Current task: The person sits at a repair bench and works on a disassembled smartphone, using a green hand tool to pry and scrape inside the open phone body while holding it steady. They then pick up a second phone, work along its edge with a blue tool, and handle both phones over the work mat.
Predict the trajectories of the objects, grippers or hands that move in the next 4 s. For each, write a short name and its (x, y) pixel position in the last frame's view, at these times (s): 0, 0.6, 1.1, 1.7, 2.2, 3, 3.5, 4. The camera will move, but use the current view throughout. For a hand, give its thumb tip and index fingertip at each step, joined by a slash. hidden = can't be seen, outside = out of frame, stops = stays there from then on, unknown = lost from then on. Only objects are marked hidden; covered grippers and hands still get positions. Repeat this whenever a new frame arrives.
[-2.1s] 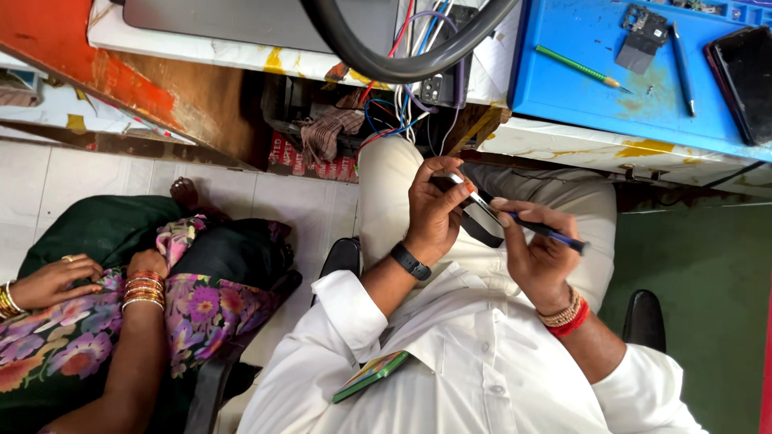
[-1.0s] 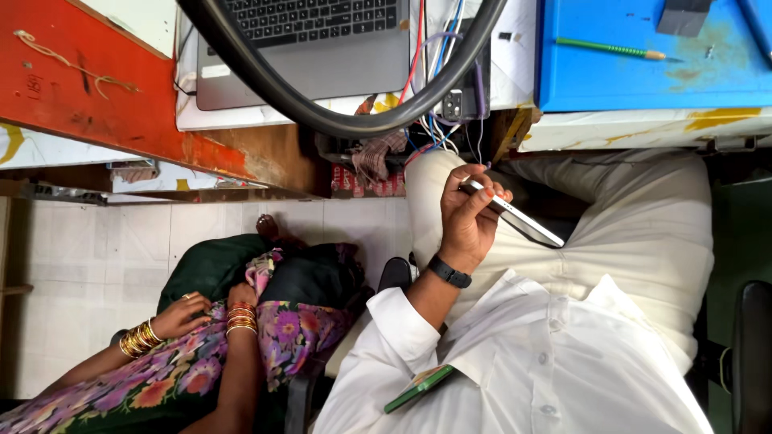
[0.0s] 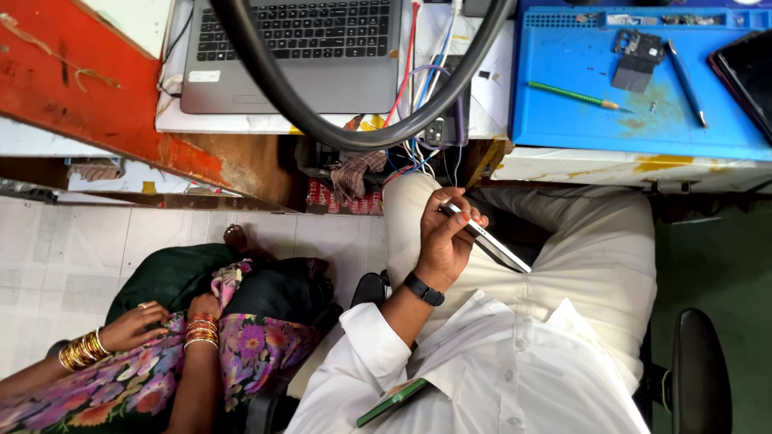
disassembled white-edged smartphone: (487, 237) (484, 237) (488, 245) (484, 248) (510, 245) (538, 255) (556, 161) (578, 107)
dark blue precision screwdriver: hidden (618, 311) (547, 299) (529, 331) (540, 334) (743, 77) (734, 68) (734, 68)
left hand: (465, 214)/(459, 191) (458, 214)/(454, 188) (459, 224)/(459, 191) (450, 224)/(482, 173) (479, 242)/(523, 189) (538, 261)/(563, 239) (536, 179)/(540, 161) (558, 101)/(573, 93)
right hand: (622, 323)/(657, 323) (555, 290)/(570, 286) (516, 286)/(524, 258) (526, 306)/(513, 273) (526, 307)/(529, 275) (741, 98)/(755, 90) (686, 98)/(679, 89) (676, 95)/(677, 95)

